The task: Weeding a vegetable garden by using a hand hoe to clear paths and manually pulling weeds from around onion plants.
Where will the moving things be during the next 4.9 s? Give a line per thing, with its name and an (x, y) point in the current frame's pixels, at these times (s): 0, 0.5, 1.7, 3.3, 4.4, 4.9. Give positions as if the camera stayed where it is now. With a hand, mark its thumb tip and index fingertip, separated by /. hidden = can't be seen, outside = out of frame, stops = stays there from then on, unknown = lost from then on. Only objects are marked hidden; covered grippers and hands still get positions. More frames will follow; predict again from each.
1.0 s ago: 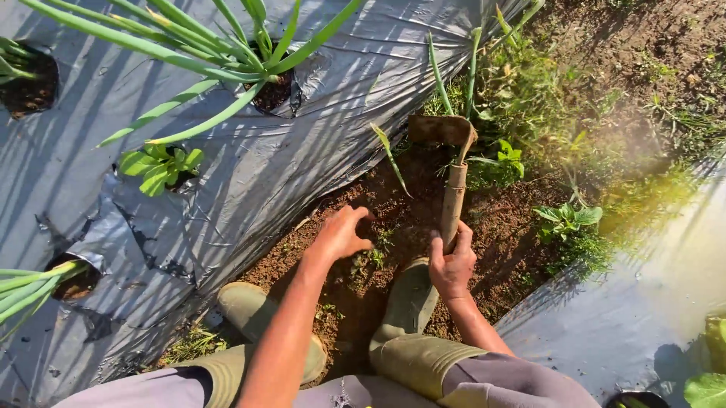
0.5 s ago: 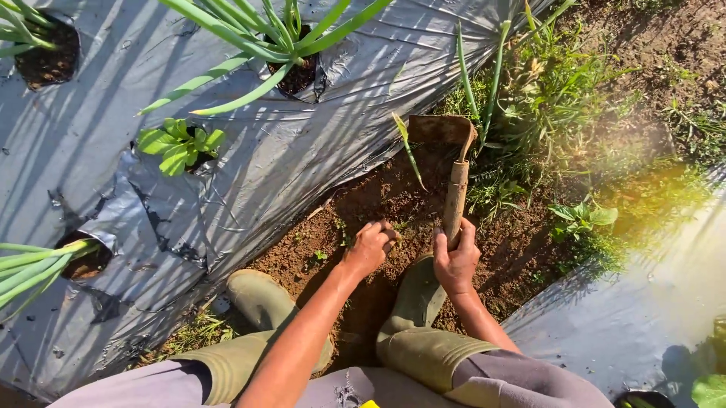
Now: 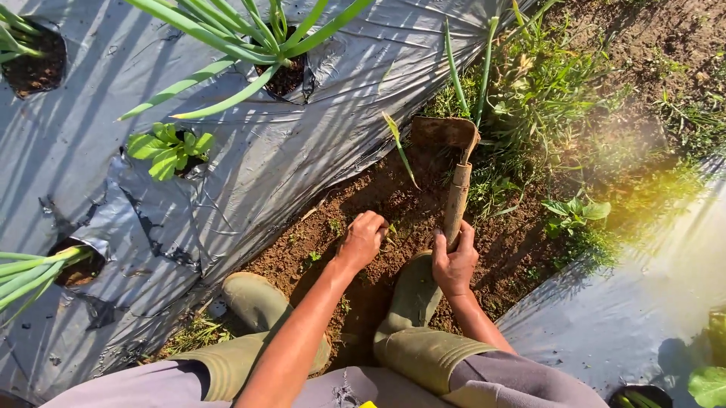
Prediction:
hand hoe with wooden handle: (462, 176) (452, 176) (457, 179) outside (622, 180) (682, 185)
left hand: (382, 229)/(385, 229) (388, 236)/(382, 232) (343, 228)/(344, 221) unknown
right hand: (436, 234)/(451, 222) (431, 233)/(445, 222) (432, 236)/(444, 226) (665, 175)/(657, 184) (572, 205)/(561, 216) (621, 205)/(615, 215)

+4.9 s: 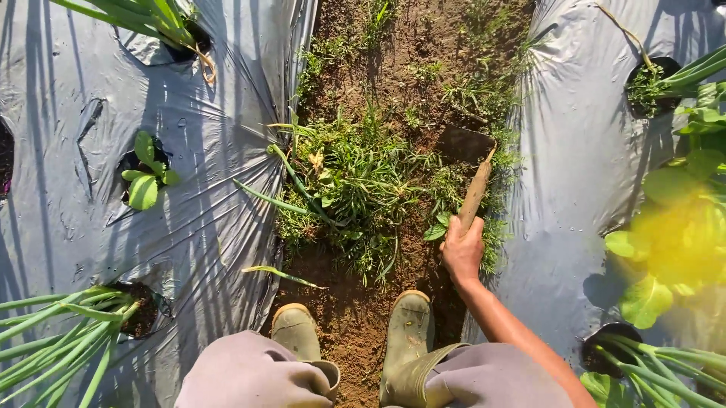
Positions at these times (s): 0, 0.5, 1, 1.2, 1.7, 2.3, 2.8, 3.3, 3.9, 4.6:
hand hoe with wooden handle: (482, 173) (488, 169) (491, 157) (489, 154) (493, 165) (497, 168) (502, 161) (501, 160) (491, 156) (500, 167)
right hand: (454, 217)/(459, 224) (466, 218)/(469, 222) (470, 203)/(473, 208) (469, 204)/(470, 208) (472, 211)/(474, 214) (475, 214)/(477, 213) (479, 212)/(482, 210) (473, 210)/(476, 207) (472, 209)/(477, 206) (477, 217)/(483, 215)

